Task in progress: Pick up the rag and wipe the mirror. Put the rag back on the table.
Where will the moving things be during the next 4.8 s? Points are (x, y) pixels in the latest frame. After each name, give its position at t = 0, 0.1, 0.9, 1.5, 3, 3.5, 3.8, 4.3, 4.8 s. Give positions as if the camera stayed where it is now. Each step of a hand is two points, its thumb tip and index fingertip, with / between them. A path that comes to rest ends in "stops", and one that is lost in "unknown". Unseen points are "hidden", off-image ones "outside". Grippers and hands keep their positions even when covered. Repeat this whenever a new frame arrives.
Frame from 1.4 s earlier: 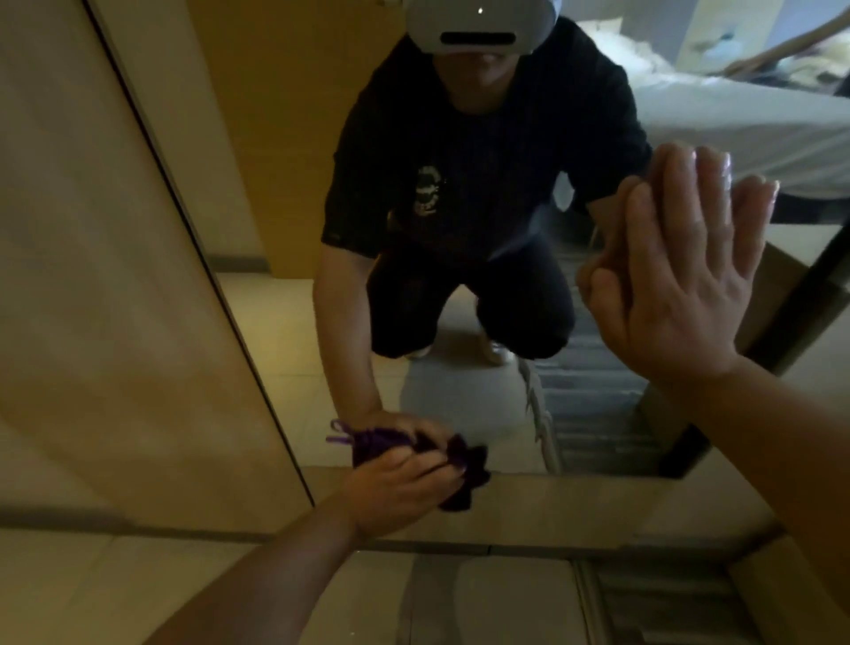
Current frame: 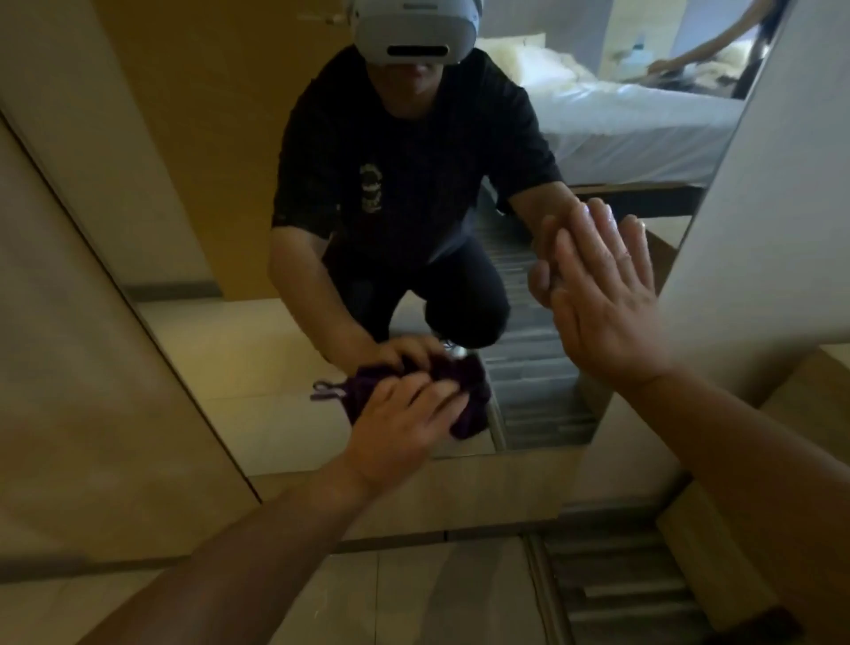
purple rag: (417, 403) (438, 285) (473, 466) (671, 74) (480, 468) (641, 119) hidden hidden hidden
left hand: (442, 407)/(463, 388) (463, 290)/(486, 268) (493, 475)/(515, 458) (676, 65)/(706, 44) (491, 495)/(514, 480) (728, 81)/(749, 117) unknown
right hand: (561, 278)/(566, 221) (605, 277)/(618, 214) (613, 264)/(639, 210) (700, 227)/(747, 167) (693, 233)/(739, 174) outside unknown

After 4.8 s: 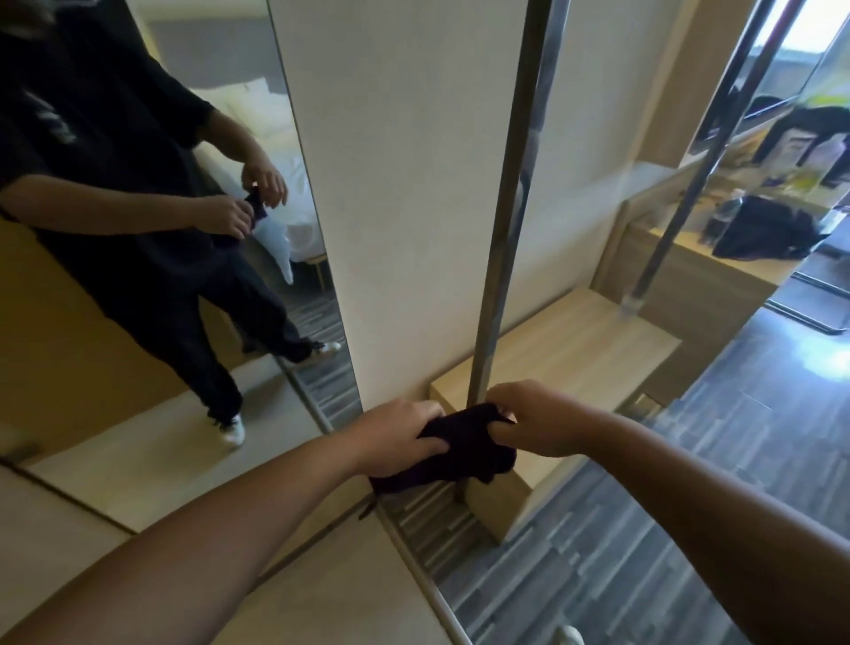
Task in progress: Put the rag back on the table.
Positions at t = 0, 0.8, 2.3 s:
purple rag: (452, 448) (598, 404) (529, 427)
left hand: (449, 440)/(447, 434) (571, 410)/(573, 403) (524, 458)/(508, 437)
right hand: (486, 426)/(489, 426) (614, 390)/(610, 395) (553, 452)/(546, 431)

